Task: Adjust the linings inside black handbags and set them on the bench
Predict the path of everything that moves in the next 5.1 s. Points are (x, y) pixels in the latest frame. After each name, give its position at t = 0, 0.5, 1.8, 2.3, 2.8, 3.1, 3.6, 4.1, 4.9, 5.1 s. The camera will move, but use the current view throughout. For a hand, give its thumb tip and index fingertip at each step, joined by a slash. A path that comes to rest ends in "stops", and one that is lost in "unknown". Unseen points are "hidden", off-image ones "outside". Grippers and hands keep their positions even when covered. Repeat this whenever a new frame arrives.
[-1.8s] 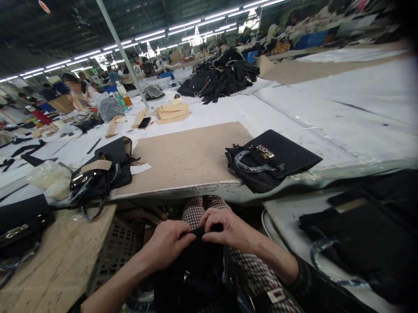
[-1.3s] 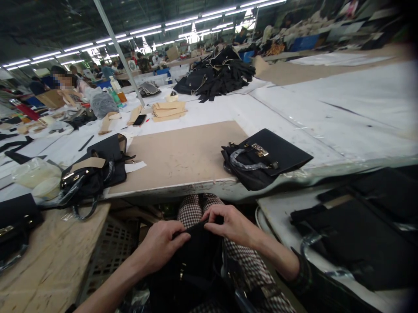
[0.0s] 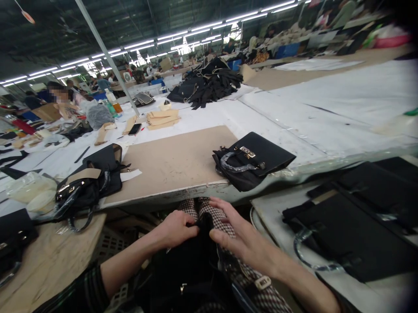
black handbag with wrapped handles: (188, 268) (209, 272) (206, 258) (205, 255) (204, 255) (204, 257) (206, 263) (201, 264) (199, 267) (200, 269)
left hand: (198, 229)/(191, 237) (182, 239)/(182, 238) (196, 229)/(200, 231) (195, 229)/(203, 224) (195, 227)/(198, 231) (194, 227)/(199, 230) (199, 228)/(200, 233) (185, 231)/(187, 226) (185, 230)/(182, 231) (182, 230)/(181, 233)
right hand: (211, 237)/(208, 205) (241, 256)/(227, 215) (225, 235)/(223, 231) (223, 227)/(228, 229) (224, 229)/(218, 226) (222, 229)/(219, 229) (219, 235)/(228, 246) (198, 231)/(209, 239) (184, 228)/(193, 232) (188, 231)/(196, 234)

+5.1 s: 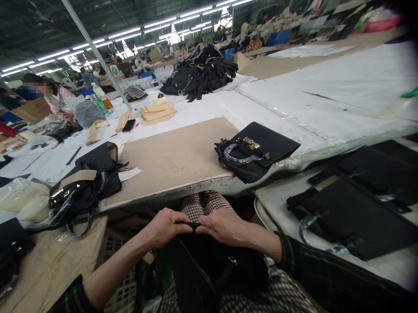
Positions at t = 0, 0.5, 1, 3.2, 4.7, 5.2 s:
black handbag with wrapped handles: (216, 268) (216, 269) (222, 270) (191, 267) (191, 270) (192, 273)
left hand: (193, 229)/(191, 232) (190, 233)/(188, 238) (215, 228)/(213, 235) (167, 279)/(170, 271) (169, 245)/(170, 251) (161, 251)/(169, 260)
right hand: (198, 229)/(206, 232) (232, 238)/(245, 247) (234, 233)/(240, 243) (236, 197)/(229, 198) (188, 221)/(195, 224) (192, 223)/(198, 226)

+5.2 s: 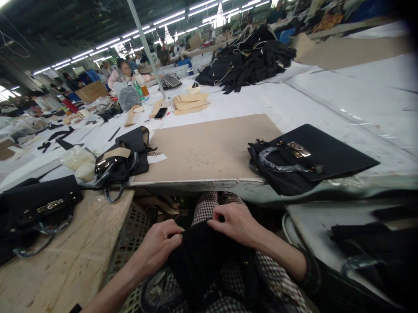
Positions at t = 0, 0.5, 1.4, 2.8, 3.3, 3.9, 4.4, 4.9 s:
black handbag with wrapped handles: (206, 265) (210, 260) (218, 254) (219, 259) (226, 253) (243, 279) (241, 266) (238, 262)
left hand: (180, 236)/(186, 246) (204, 225)/(203, 226) (208, 225)/(215, 216) (224, 220)/(213, 227) (229, 218)/(223, 223) (211, 249)/(218, 246) (237, 236)/(235, 242) (230, 233)/(232, 237)
right hand: (211, 219)/(218, 224) (215, 223)/(221, 224) (225, 213)/(230, 217) (229, 217)/(230, 212) (257, 250)/(248, 213) (309, 285)/(289, 276) (284, 258)/(260, 240) (253, 246)/(237, 236)

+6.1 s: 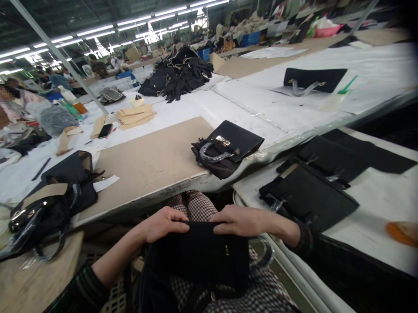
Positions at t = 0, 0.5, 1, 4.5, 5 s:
black handbag with loose lining: (75, 173) (75, 173) (75, 173) (133, 168) (152, 225)
left hand: (190, 230)/(191, 232) (181, 228)/(180, 239) (179, 233)/(176, 239) (86, 184)/(100, 179) unknown
right hand: (213, 233)/(216, 238) (206, 226)/(216, 233) (213, 240)/(206, 237) (157, 199)/(149, 203) unknown

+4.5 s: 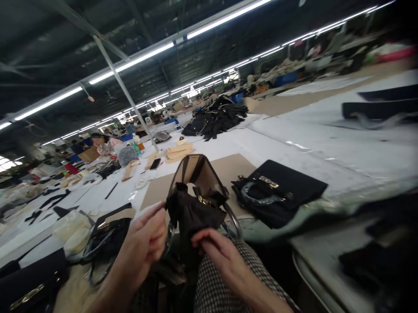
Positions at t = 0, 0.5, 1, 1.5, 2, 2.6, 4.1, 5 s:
black handbag with loose lining: (197, 207) (210, 257) outside outside outside outside outside outside

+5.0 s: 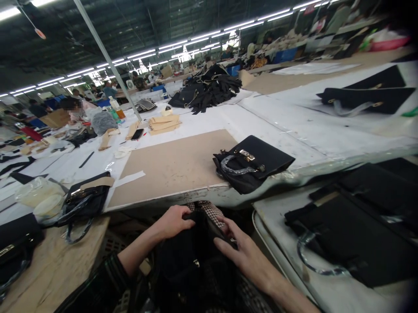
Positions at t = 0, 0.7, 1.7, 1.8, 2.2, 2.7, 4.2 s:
black handbag with loose lining: (188, 265) (207, 266) (208, 263) (209, 263) (210, 265) (209, 269) (206, 274)
left hand: (194, 223)/(191, 224) (188, 234)/(195, 232) (195, 229)/(199, 229) (196, 229)/(200, 227) (199, 227)/(199, 235) (198, 229)/(199, 233) (183, 233)/(178, 242)
right hand: (218, 241)/(216, 219) (233, 238)/(223, 231) (231, 237)/(230, 236) (231, 237)/(231, 238) (230, 236)/(231, 240) (202, 233)/(207, 239) (196, 233)/(210, 241)

